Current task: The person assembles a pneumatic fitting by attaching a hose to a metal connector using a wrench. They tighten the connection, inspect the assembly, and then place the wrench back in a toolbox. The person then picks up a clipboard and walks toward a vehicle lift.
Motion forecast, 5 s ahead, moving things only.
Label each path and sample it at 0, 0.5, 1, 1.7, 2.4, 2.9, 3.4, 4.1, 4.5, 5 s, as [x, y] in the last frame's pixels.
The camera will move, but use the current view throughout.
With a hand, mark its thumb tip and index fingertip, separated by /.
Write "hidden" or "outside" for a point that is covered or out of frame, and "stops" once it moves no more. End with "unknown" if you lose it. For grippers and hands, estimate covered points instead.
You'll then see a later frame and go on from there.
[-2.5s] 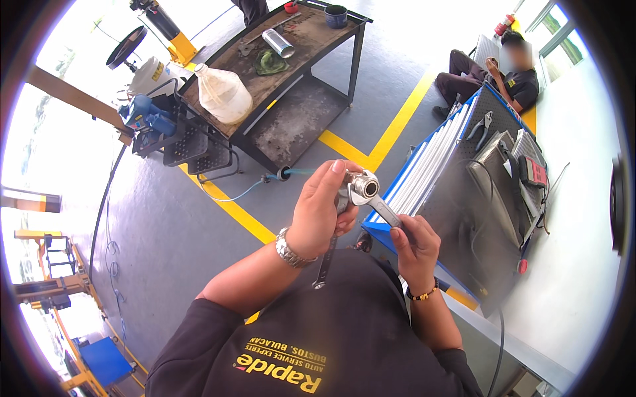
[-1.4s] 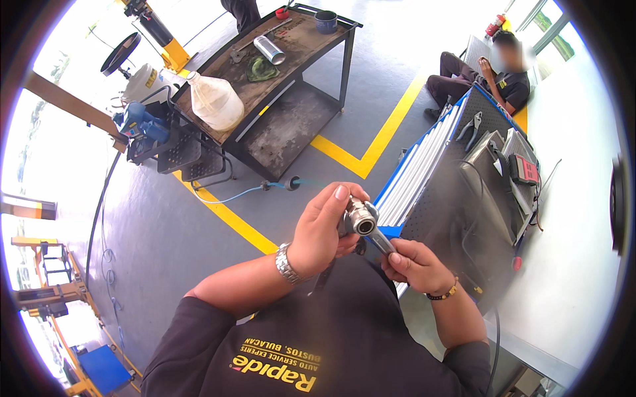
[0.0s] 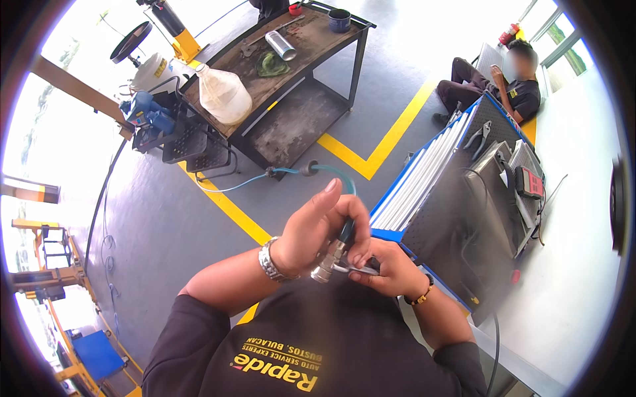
blue air hose with metal coupler: [333, 255] [326, 242] [307, 188] [290, 168] [306, 175] [312, 173] [330, 160] [304, 201] [296, 182] [306, 180]
matte steel combination wrench: [360, 268] [355, 259] [337, 240] [327, 219] [333, 207] [333, 208] [342, 204] [331, 227] [338, 219] [337, 223]
shiny chrome combination wrench: [343, 270] [340, 258] [329, 251] [317, 233] [318, 231] [323, 230] [330, 217] [318, 234] [316, 236] [328, 231]
left hand: [321, 175]/[363, 225] [296, 205]/[349, 198] [333, 205]/[320, 167] [295, 177]/[266, 148] [275, 171]/[291, 164] [283, 168]/[300, 159] [329, 200]/[333, 175] [268, 189]/[296, 176] [268, 165]/[289, 166] [275, 165]/[297, 163]
right hand: [351, 278]/[357, 260] [341, 270]/[355, 256] [339, 266]/[335, 253] [325, 261]/[326, 234] [323, 245]/[337, 208] [321, 243]/[333, 227] [328, 250]/[330, 233] [329, 254]/[337, 242] [341, 238]/[339, 231] [342, 252]/[335, 238]

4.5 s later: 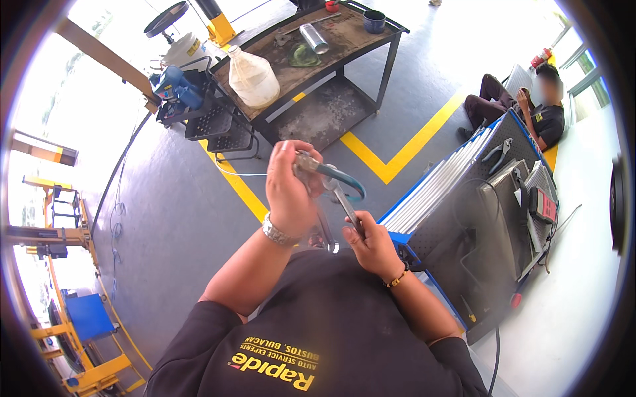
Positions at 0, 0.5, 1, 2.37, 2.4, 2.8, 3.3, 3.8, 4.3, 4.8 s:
blue air hose with metal coupler: [311, 164] [321, 164] [315, 167] [323, 163] [325, 165] [338, 176] [335, 165] [364, 181] [351, 173] [351, 181]
matte steel combination wrench: [348, 209] [346, 212] [337, 216] [354, 212] [352, 211] [354, 204] [356, 204] [371, 200] [364, 190] [371, 202]
shiny chrome combination wrench: [323, 220] [336, 217] [316, 227] [329, 219] [330, 222] [340, 224] [333, 218] [332, 234] [339, 228] [348, 226]
left hand: [286, 144]/[306, 148] [293, 144]/[315, 147] [283, 148]/[310, 150] [293, 139]/[322, 149] [295, 141]/[324, 150] [312, 144]/[342, 155] [312, 136]/[342, 152] [346, 145]/[374, 164] [330, 140]/[354, 154] [328, 151]/[353, 163]
right hand: [348, 229]/[347, 222] [347, 242]/[342, 227] [342, 241]/[340, 237] [359, 225]/[357, 207] [358, 225]/[357, 206] [354, 215]/[357, 196] [353, 220]/[355, 196] [370, 205]/[375, 185] [365, 198]/[367, 177] [340, 237]/[371, 187]

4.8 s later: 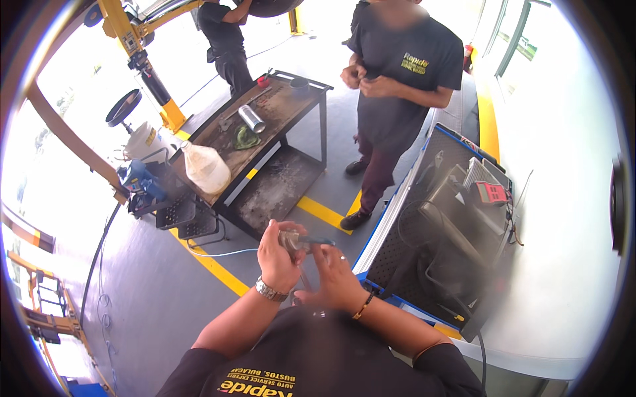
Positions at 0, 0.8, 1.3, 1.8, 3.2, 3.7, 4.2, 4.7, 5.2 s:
blue air hose with metal coupler: [296, 241] [277, 249] [291, 237] [299, 244] [317, 278] [309, 282] [336, 275] [334, 284] [321, 275]
matte steel combination wrench: [320, 253] [303, 258] [298, 253] [292, 260] hidden [311, 292] hidden hidden hidden
shiny chrome combination wrench: [303, 278] [284, 279] [291, 267] [294, 273] [312, 290] [306, 295] [317, 305] [309, 315] [311, 304]
left hand: [272, 222]/[293, 226] [285, 259]/[274, 253] [300, 243]/[288, 243] [301, 250]/[298, 261] [318, 261]/[331, 274] [309, 267]/[323, 278] [326, 279]/[333, 290] [320, 293]/[330, 301] [314, 277]/[325, 286]
right hand: [303, 289]/[315, 241] [288, 286]/[292, 247] [294, 277]/[301, 250] [299, 284]/[295, 260] [322, 319]/[304, 289] [314, 316]/[305, 295] [317, 314]/[313, 291] [316, 316]/[318, 303] [314, 311]/[317, 299]

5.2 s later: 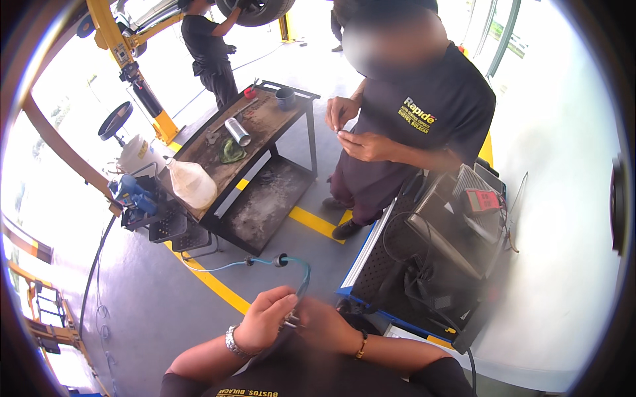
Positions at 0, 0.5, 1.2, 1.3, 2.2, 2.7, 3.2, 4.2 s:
blue air hose with metal coupler: [300, 294] [307, 299] [319, 245] [315, 248] [312, 242] [316, 257] [320, 249] [336, 266]
matte steel combination wrench: hidden hidden [326, 262] [323, 265] [317, 258] [318, 271] [320, 263] [335, 293]
shiny chrome combination wrench: [290, 323] [302, 327] [317, 264] [315, 267] [310, 261] [313, 274] [315, 267] [327, 306]
left hand: [293, 297]/[304, 305] [300, 301]/[311, 309] [343, 312]/[308, 273] [341, 313]/[308, 276] [321, 298]/[302, 275] [322, 298]/[312, 280] [327, 297]/[316, 279] [336, 321]/[331, 311]
right hand: [297, 328]/[299, 316] [308, 325]/[305, 315] [306, 263]/[307, 273] [303, 265]/[307, 276] [295, 258]/[302, 270] [298, 274]/[305, 281] [300, 266]/[308, 275] [322, 294]/[329, 302]

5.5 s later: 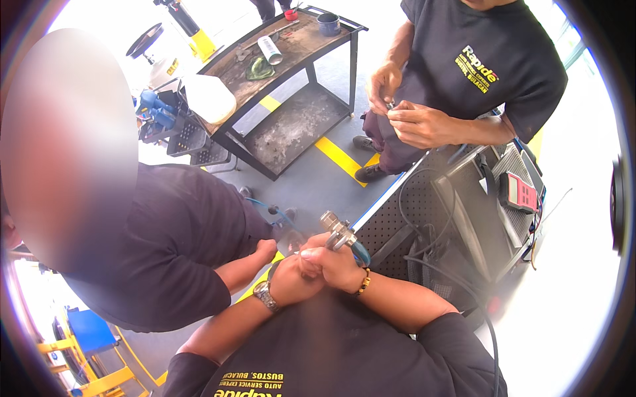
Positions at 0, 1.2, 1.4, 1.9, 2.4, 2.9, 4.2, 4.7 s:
blue air hose with metal coupler: [340, 231] [334, 236] [330, 246] [288, 231] [271, 234] [168, 227] [266, 186] [329, 198]
matte steel combination wrench: [333, 247] hidden hidden hidden [304, 247] [358, 235] [380, 278] [373, 235]
shiny chrome combination wrench: [320, 248] hidden hidden hidden [298, 252] [340, 231] [359, 270] [367, 246]
blue tool drawer with wrench set: hidden hidden [402, 182] [402, 182] hidden hidden [418, 186] [405, 170]
left hand: [325, 276]/[320, 273] [336, 245]/[333, 224] [338, 258]/[336, 233] [307, 246]/[283, 218] [278, 245]/[261, 214] [175, 221]/[173, 218] [367, 244]/[364, 228] [337, 205]/[332, 197]
right hand: [303, 253]/[315, 264] [307, 259]/[302, 234] [313, 272]/[306, 242] [283, 244]/[275, 230] [288, 258]/[271, 252] [363, 216]/[341, 204] [413, 253]/[392, 247] [406, 216]/[391, 212]

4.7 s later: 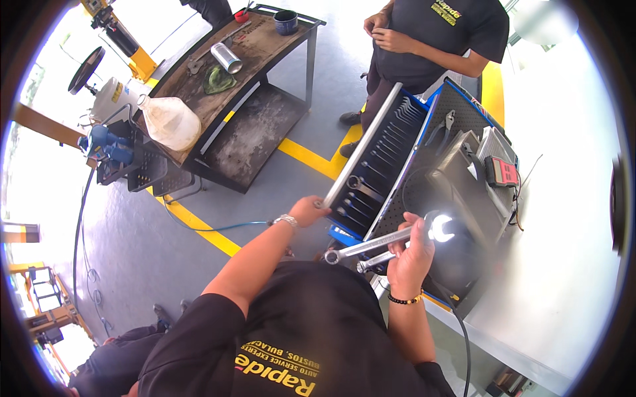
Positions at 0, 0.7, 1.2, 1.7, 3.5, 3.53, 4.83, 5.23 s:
blue air hose with metal coupler: [318, 205] [267, 188] [218, 183] [255, 188] hidden hidden [260, 200] [262, 200]
matte steel combination wrench: [388, 239] [403, 196] [388, 137] [348, 112] stops
shiny chrome combination wrench: [393, 254] [404, 237] [379, 214] [408, 227] [386, 205] [386, 205] [328, 154] [327, 157]
blue tool drawer with wrench set: [383, 162] [359, 155] [351, 139] stops
left hand: [329, 211]/[320, 203] [283, 187]/[276, 180] [320, 173]/[325, 161] [300, 134]/[298, 132] [310, 133]/[311, 133] [310, 133]/[311, 133] [314, 151]/[323, 151] [315, 155]/[322, 153]
right hand: [423, 220]/[406, 217] [424, 203]/[410, 200] [394, 179]/[387, 178] [442, 208]/[426, 205] [420, 206]/[395, 202] [419, 207]/[395, 203] [374, 208]/[372, 196] [376, 205]/[372, 195]

